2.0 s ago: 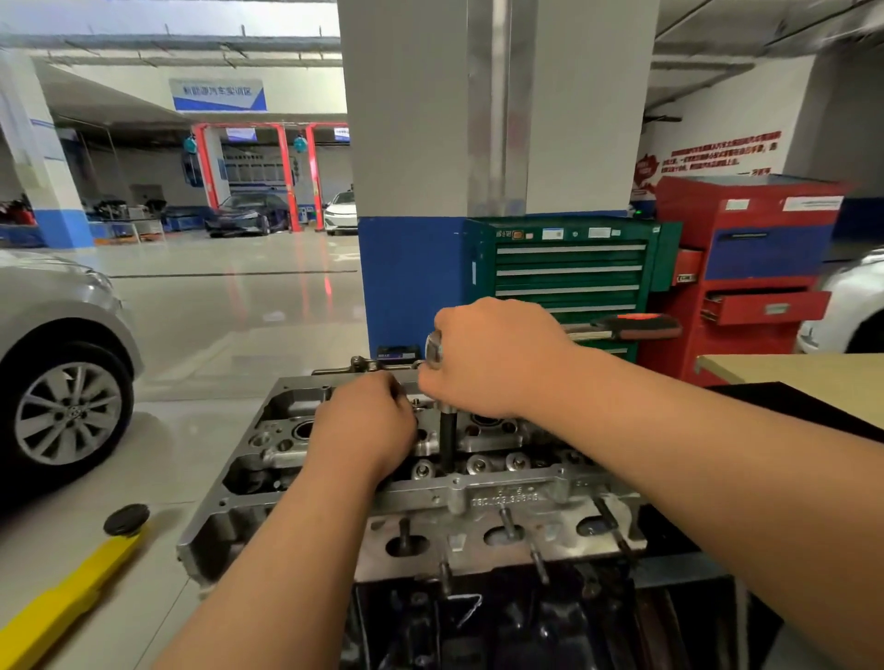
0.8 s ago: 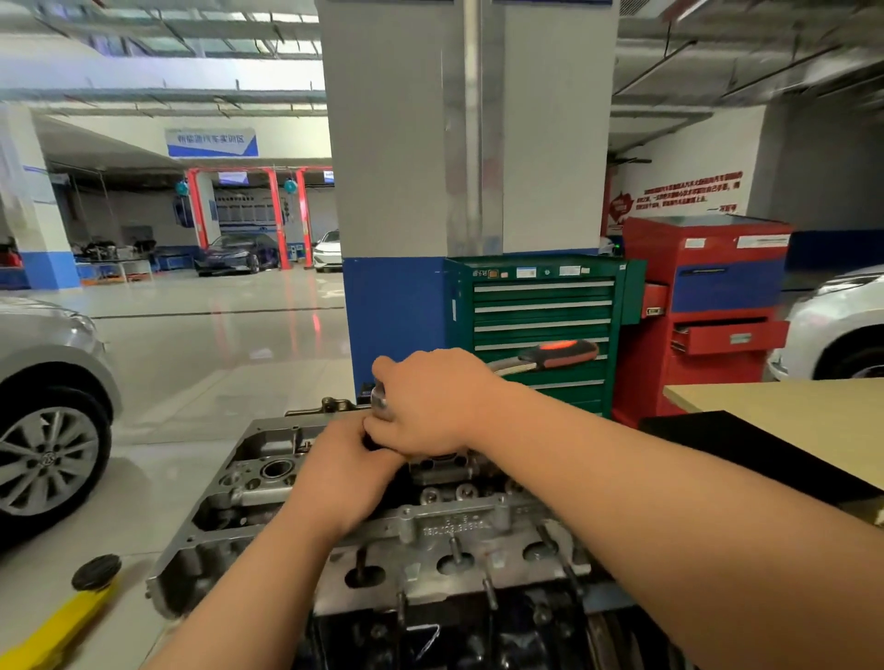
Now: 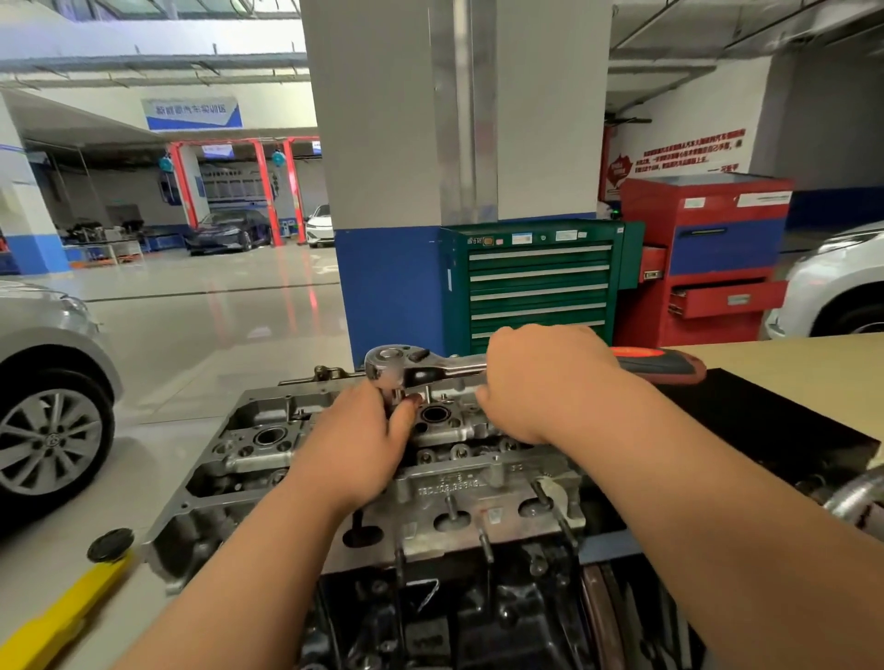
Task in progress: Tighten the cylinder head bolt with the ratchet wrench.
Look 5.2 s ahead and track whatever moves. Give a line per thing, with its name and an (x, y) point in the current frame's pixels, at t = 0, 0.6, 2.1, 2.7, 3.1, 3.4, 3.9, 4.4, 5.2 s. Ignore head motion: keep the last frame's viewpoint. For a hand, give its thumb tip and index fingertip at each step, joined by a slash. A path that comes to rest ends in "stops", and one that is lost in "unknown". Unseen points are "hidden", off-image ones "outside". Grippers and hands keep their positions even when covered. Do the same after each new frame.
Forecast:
ratchet wrench with red-black handle and socket: (475, 365) (460, 350) (353, 390) (372, 362) (373, 378) (387, 366) (295, 400) (307, 402) (303, 405)
left hand: (413, 393)/(405, 417) (415, 392)/(393, 425) (307, 409)/(309, 411) (321, 398)/(309, 421) (314, 399)/(309, 433) (323, 389)/(316, 412) (234, 421)/(228, 433) (234, 414)/(233, 425) (234, 415)/(230, 418)
right hand: (487, 377)/(502, 370) (477, 345)/(491, 346) (396, 400)/(388, 403) (401, 357)/(397, 356) (375, 403)/(400, 357) (396, 367)/(413, 367) (299, 408)/(319, 407) (294, 413)/(333, 413) (291, 407)/(325, 411)

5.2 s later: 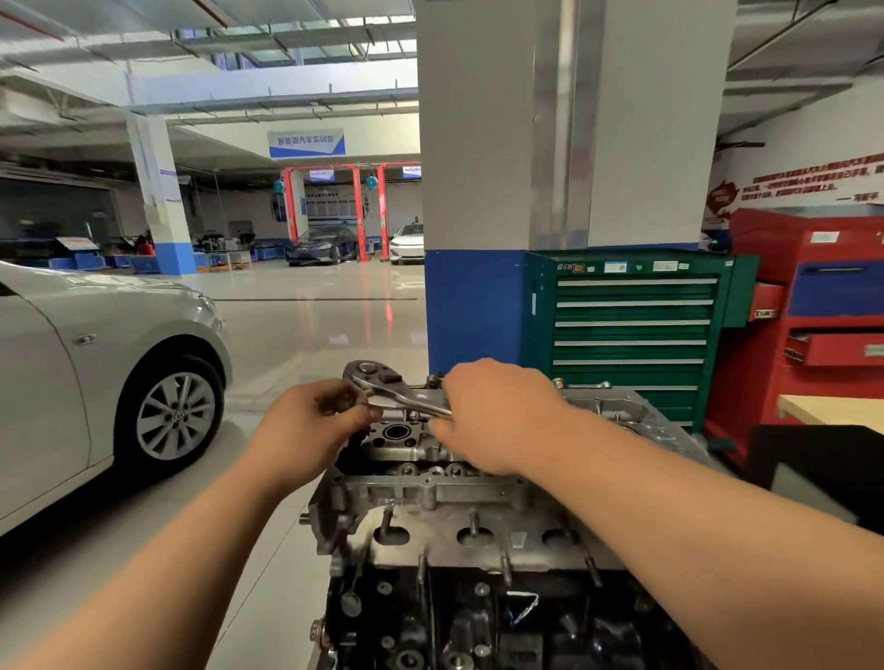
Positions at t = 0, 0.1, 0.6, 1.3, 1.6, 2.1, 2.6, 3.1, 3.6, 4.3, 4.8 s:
ratchet wrench with red-black handle and socket: (438, 407) (425, 396) (417, 371) (406, 390) (422, 374) (429, 345) (409, 361) (403, 360) (412, 343) (416, 365) (421, 346)
left hand: (377, 409)/(373, 411) (368, 407)/(368, 407) (362, 404)/(370, 404) (355, 405)/(358, 421) (359, 400)/(353, 424) (369, 366)/(374, 370) (362, 374)/(370, 376) (370, 377)/(372, 373) (376, 382)/(373, 383) (381, 373)/(394, 372) (381, 380)/(397, 359)
right hand: (431, 408)/(463, 414) (422, 398)/(456, 404) (425, 367)/(445, 369) (440, 403)/(438, 383) (446, 368)/(450, 362) (436, 341)/(446, 345) (443, 357)/(431, 357) (424, 349)/(427, 352) (428, 332)/(424, 336) (447, 371)/(440, 358) (437, 346)/(438, 349)

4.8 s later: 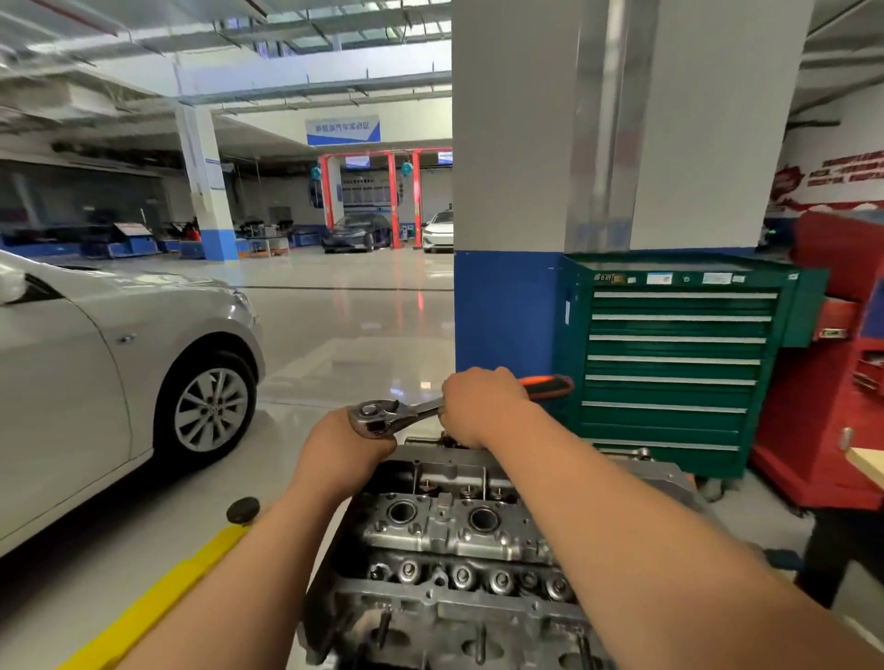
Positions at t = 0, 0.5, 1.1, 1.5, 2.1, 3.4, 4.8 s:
ratchet wrench with red-black handle and socket: (434, 407) (477, 370) (511, 405) (519, 416) (510, 411) (495, 413) (582, 442)
left hand: (389, 445)/(405, 427) (442, 395)/(436, 392) (455, 437)/(463, 418) (469, 440)/(470, 420) (465, 435)/(473, 412) (455, 434)/(461, 428) (545, 437)/(546, 418)
right hand: (452, 405)/(453, 408) (485, 370)/(493, 375) (522, 405)/(539, 407) (530, 415)/(550, 422) (526, 407)/(532, 411) (512, 406)/(513, 408) (605, 457)/(622, 461)

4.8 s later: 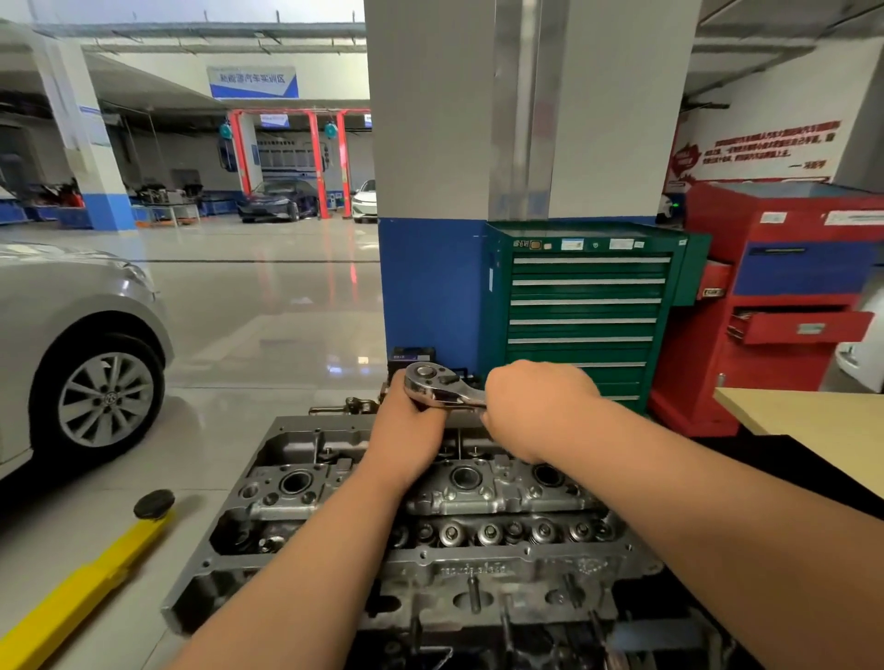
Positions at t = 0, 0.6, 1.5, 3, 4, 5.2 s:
ratchet wrench with red-black handle and socket: (478, 398) (498, 365) (505, 391) (475, 423) (513, 388) (525, 393)
left hand: (445, 395)/(446, 377) (438, 397)/(433, 403) (448, 387)/(460, 405) (422, 420)/(436, 425) (437, 405)/(438, 431) (404, 442)/(423, 452)
right hand: (499, 410)/(512, 412) (503, 365)/(519, 371) (502, 396)/(541, 402) (510, 442)/(504, 434) (539, 387)/(540, 385) (556, 402)/(557, 408)

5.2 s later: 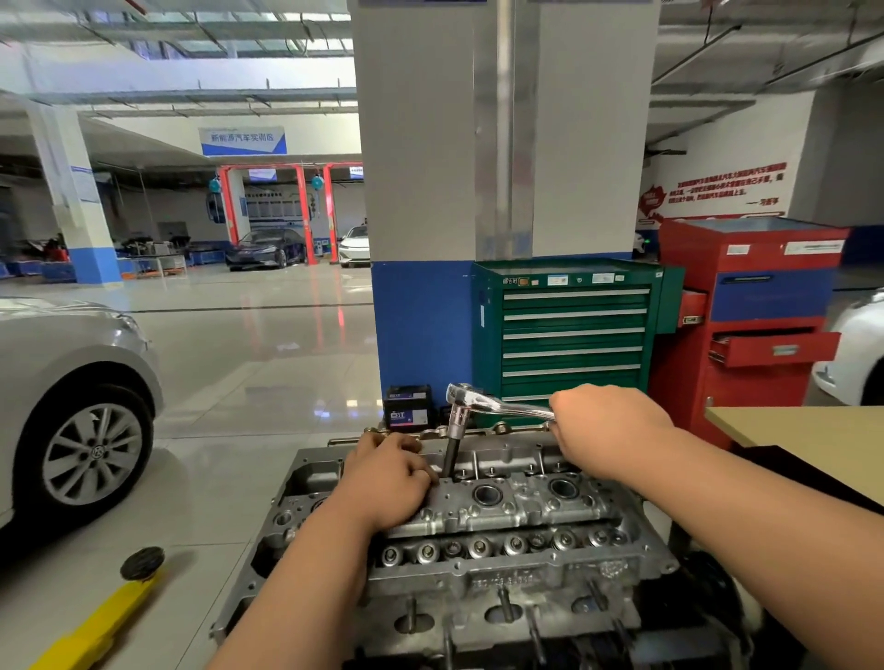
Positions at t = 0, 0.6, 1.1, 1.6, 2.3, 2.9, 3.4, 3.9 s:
ratchet wrench with red-black handle and socket: (536, 412) (546, 396) (544, 414) (517, 420) (507, 390) (524, 420) (527, 426) (508, 392)
left hand: (424, 466)/(441, 476) (439, 477)/(443, 478) (433, 466)/(441, 458) (446, 463)/(440, 468) (457, 424)/(446, 418) (452, 425)/(451, 430) (448, 424)/(445, 433) (457, 424)/(447, 436)
right hand: (565, 419)/(566, 424) (569, 403)/(573, 412) (555, 420)/(567, 432) (548, 432)/(547, 437) (521, 390)/(528, 393) (536, 438)/(547, 412) (544, 431)/(554, 429) (520, 389)/(529, 390)

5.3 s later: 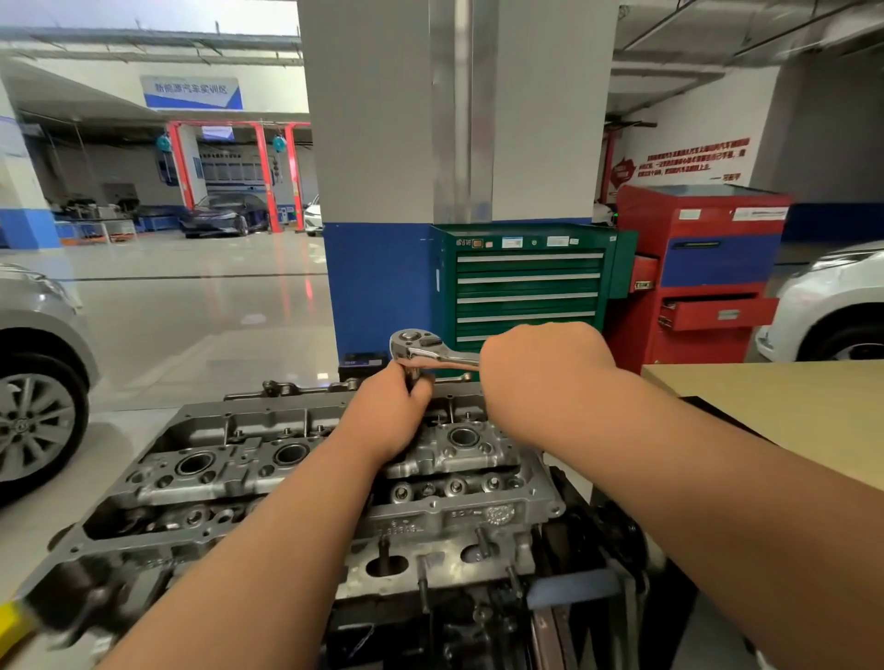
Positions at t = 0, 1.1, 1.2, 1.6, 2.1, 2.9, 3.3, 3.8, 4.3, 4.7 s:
ratchet wrench with red-black handle and socket: (471, 362) (500, 353) (486, 335) (474, 334) (478, 312) (570, 331) (578, 345) (555, 340) (534, 321) (570, 327)
left hand: (426, 371)/(422, 377) (427, 368)/(414, 381) (431, 368)/(416, 382) (435, 369)/(418, 385) (432, 344)/(422, 355) (497, 353)/(499, 360) (506, 357)/(510, 361) (500, 355)/(494, 369) (498, 358)/(497, 374) (504, 371)/(502, 367)
right hand: (506, 364)/(509, 374) (519, 349)/(532, 355) (500, 333)/(508, 338) (495, 329)/(494, 330) (482, 304)/(501, 312) (591, 329)/(609, 339) (596, 348)/(615, 358) (580, 351)/(591, 358) (558, 322)/(552, 319) (606, 328)/(586, 314)

